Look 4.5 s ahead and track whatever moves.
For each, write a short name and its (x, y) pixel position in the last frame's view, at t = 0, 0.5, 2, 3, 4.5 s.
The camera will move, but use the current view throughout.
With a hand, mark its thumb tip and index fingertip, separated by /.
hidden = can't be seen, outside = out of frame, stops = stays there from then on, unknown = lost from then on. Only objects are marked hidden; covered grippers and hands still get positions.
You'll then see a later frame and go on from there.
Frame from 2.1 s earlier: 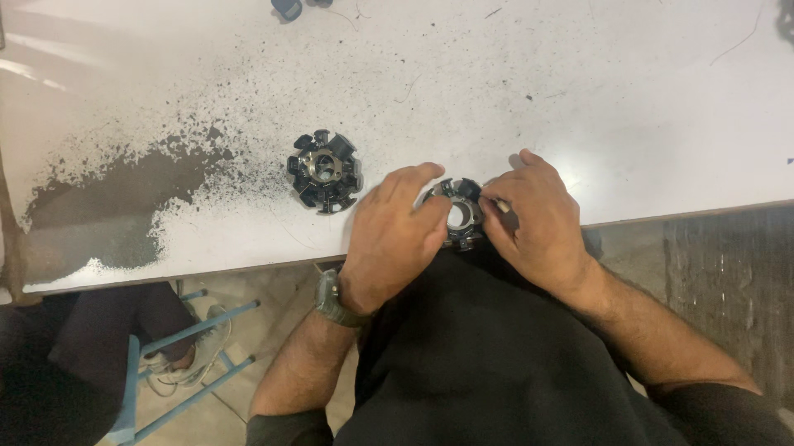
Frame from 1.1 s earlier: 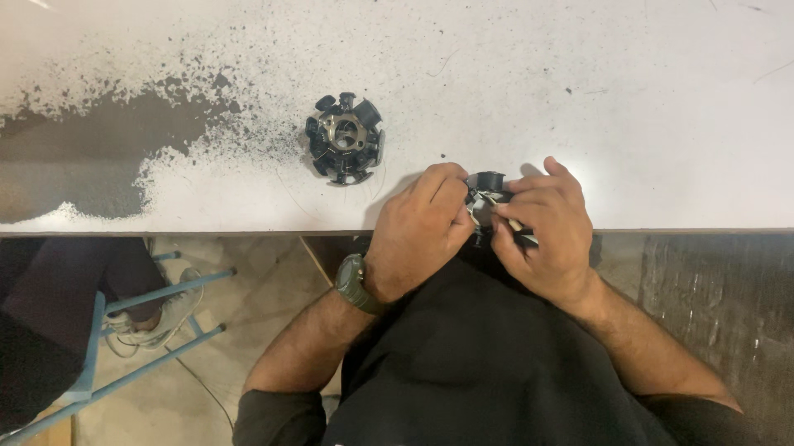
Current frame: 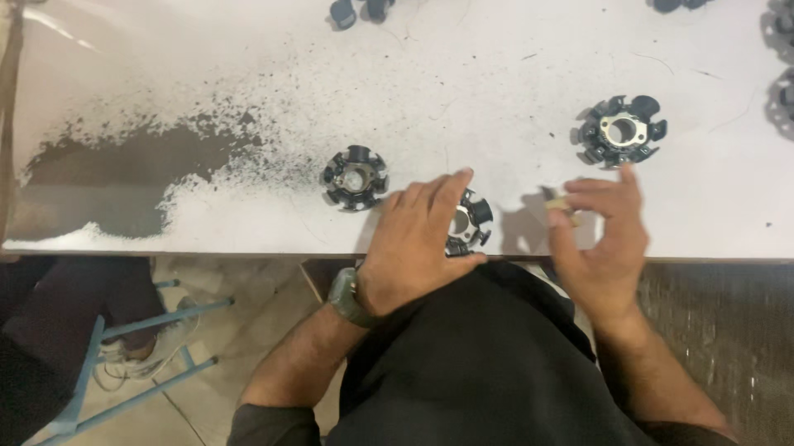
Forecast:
small blade with taped handle: (557, 203) (515, 232) (507, 235) (503, 237) (517, 228)
black stator with metal hub: (459, 222) (474, 226) (475, 221) (475, 222) (475, 227)
left hand: (478, 260)/(461, 168) (479, 231)/(466, 214) (475, 232)/(473, 217) (471, 221)/(464, 214) (469, 213)/(471, 197)
right hand: (558, 206)/(574, 196) (501, 230)/(509, 219) (497, 234)/(500, 219) (497, 236)/(500, 224) (502, 224)/(509, 213)

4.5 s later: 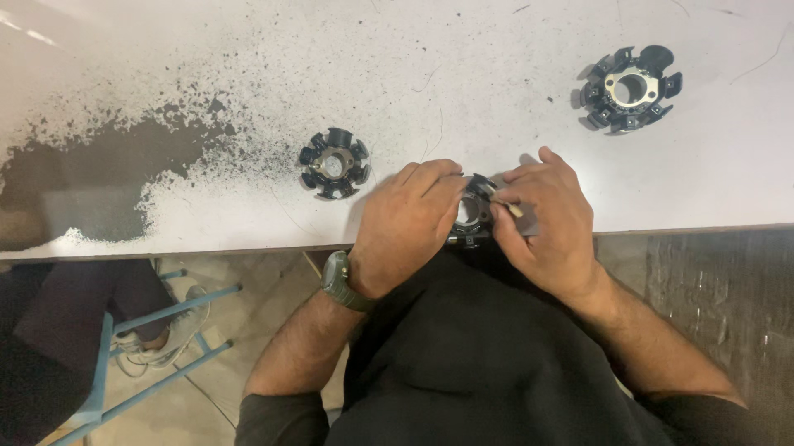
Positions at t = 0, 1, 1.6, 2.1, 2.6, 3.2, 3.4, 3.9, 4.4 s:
small blade with taped handle: (512, 209) (497, 218) (495, 218) (501, 213) (614, 134) (493, 203) (492, 208) (487, 223) (483, 216)
black stator with metal hub: (466, 211) (467, 210) (467, 208) (472, 208) (585, 139) stops
black stator with metal hub: (334, 164) (334, 164) (334, 164) (334, 164) (422, 186) (442, 203) (446, 202) stops
left hand: (459, 196)/(461, 178) (454, 218)/(453, 202) (457, 220)/(451, 202) (450, 218)/(444, 204) (451, 218)/(409, 136) (423, 198)/(409, 183) (447, 210)/(437, 187) (445, 208)/(442, 195) (452, 206)/(443, 198)
right hand: (496, 205)/(502, 193) (485, 214)/(487, 204) (484, 212)/(487, 204) (492, 207)/(494, 200) (604, 143)/(620, 144) (482, 202)/(486, 192) (479, 207)/(488, 194) (476, 216)/(478, 205) (472, 211)/(474, 202)

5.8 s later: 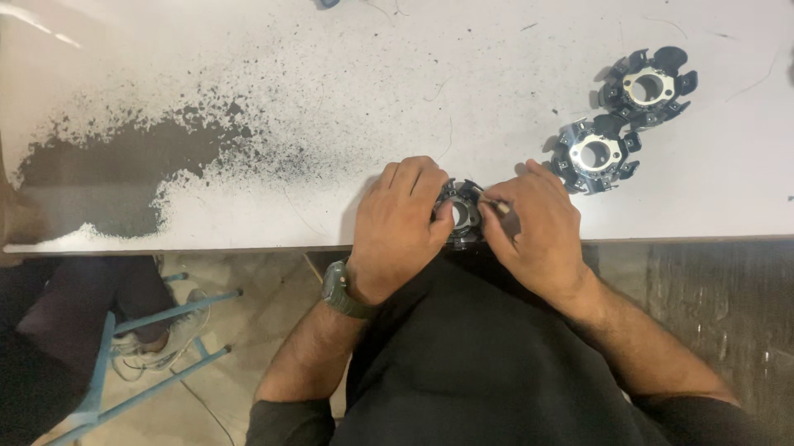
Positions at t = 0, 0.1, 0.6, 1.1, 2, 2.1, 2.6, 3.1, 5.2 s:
small blade with taped handle: (501, 207) (499, 209) (495, 207) (490, 222) (641, 178) (734, 165) outside outside hidden
black stator with metal hub: (457, 214) (455, 214) (459, 215) (461, 213) (468, 221) (479, 216) (621, 144) outside hidden
left hand: (445, 208)/(441, 185) (445, 205)/(445, 186) (449, 205)/(452, 189) (443, 206)/(443, 193) (493, 253)/(461, 162) (513, 250)/(490, 148) (634, 179)/(671, 70) (793, 89)/outside (356, 231)/(348, 205)
right hand: (485, 205)/(489, 197) (484, 207)/(488, 195) (481, 204)/(484, 193) (478, 214)/(479, 207) (635, 180)/(661, 175) (724, 170)/(758, 166) outside outside unknown

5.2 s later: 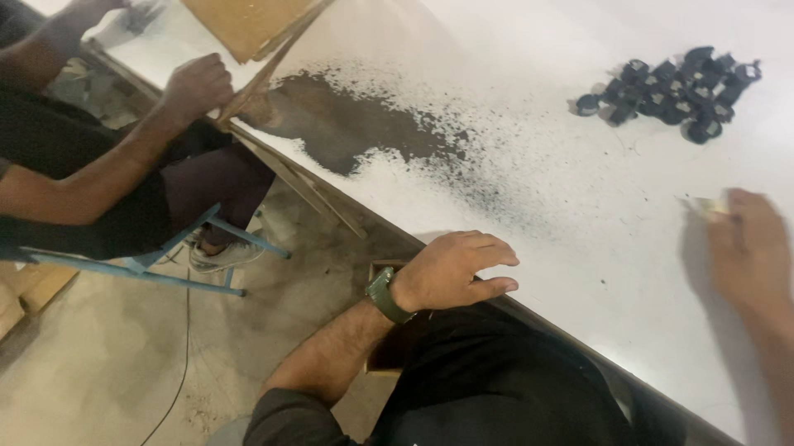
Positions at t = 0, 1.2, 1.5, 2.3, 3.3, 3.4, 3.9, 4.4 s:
small blade with taped handle: hidden (708, 343) (738, 358) (689, 351) (632, 335) (635, 340) (633, 382) (611, 380)
small black coil bobbin: hidden (632, 166) (625, 285) (552, 295) (607, 339) stops
left hand: (510, 287)/(510, 264) (651, 175)/(652, 155) (628, 304)/(649, 266) (551, 308)/(560, 282) (595, 345)/(627, 331) (595, 347)/(613, 337) (588, 351)/(592, 342) (586, 350)/(593, 343)

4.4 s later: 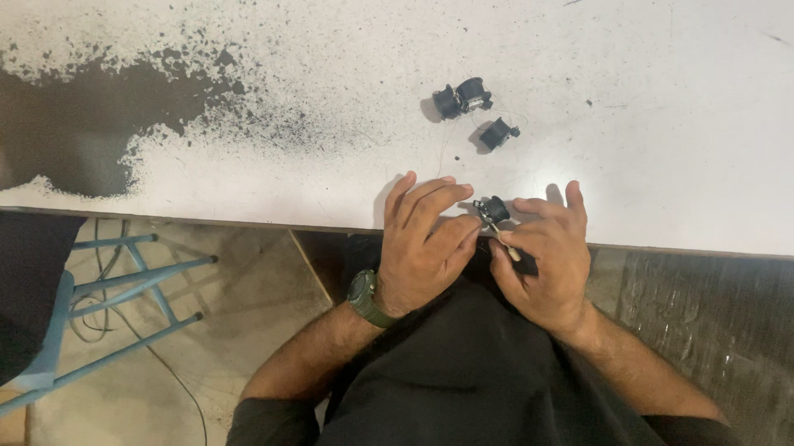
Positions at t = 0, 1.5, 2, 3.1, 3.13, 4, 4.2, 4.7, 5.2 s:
small blade with taped handle: (507, 245) (504, 249) (520, 181) (512, 188) (511, 188) (511, 252) (513, 252) (642, 169) (517, 178)
small black coil bobbin: (493, 211) (489, 212) (492, 209) (489, 213) (490, 214) (496, 218) (497, 218) (715, 92) (715, 92)
small black coil bobbin: (498, 134) (498, 134) (498, 134) (498, 134) (498, 134) (498, 134) (498, 134) (498, 134) (491, 204)
small black coil bobbin: (447, 102) (447, 102) (447, 102) (447, 102) (447, 102) (447, 102) (447, 102) (448, 100) (456, 73)
left hand: (474, 229)/(475, 222) (469, 229)/(474, 218) (477, 221)/(484, 193) (473, 229)/(477, 219) (477, 229)/(480, 219) (475, 230)/(469, 223) (476, 230)/(470, 223) (495, 169)/(474, 125) (483, 225)/(495, 186)
right hand: (498, 242)/(508, 237) (495, 237)/(498, 240) (493, 231)/(512, 197) (487, 233)/(501, 206) (487, 234)/(501, 207) (498, 245)/(512, 239) (502, 242)/(510, 237) (616, 177)/(627, 173) (494, 226)/(507, 192)

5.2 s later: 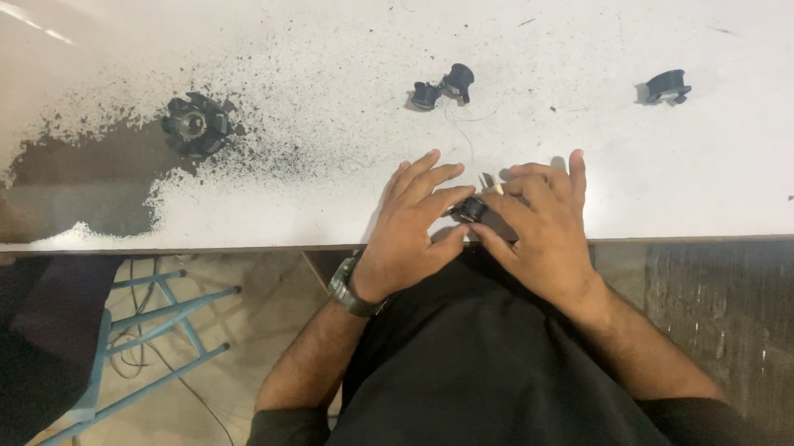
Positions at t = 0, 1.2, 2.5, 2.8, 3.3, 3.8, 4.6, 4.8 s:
small blade with taped handle: (494, 185) (499, 250) (511, 219) (498, 192) (496, 196) (499, 194) (520, 239) (565, 179)
small black coil bobbin: (469, 211) (475, 213) (477, 212) (476, 214) (476, 216) (476, 215) (499, 202) (555, 140)
left hand: (466, 231)/(472, 193) (466, 235)/(464, 234) (456, 228)/(447, 196) (454, 213)/(453, 202) (457, 233)/(456, 223) (456, 227)/(446, 222) (460, 217)/(449, 209) (432, 136)/(399, 83)
right hand: (478, 231)/(486, 198) (485, 240)/(490, 233) (499, 235)/(493, 223) (482, 233)/(488, 204) (478, 237)/(487, 211) (486, 237)/(489, 209) (510, 220)/(513, 215) (557, 188)/(564, 182)

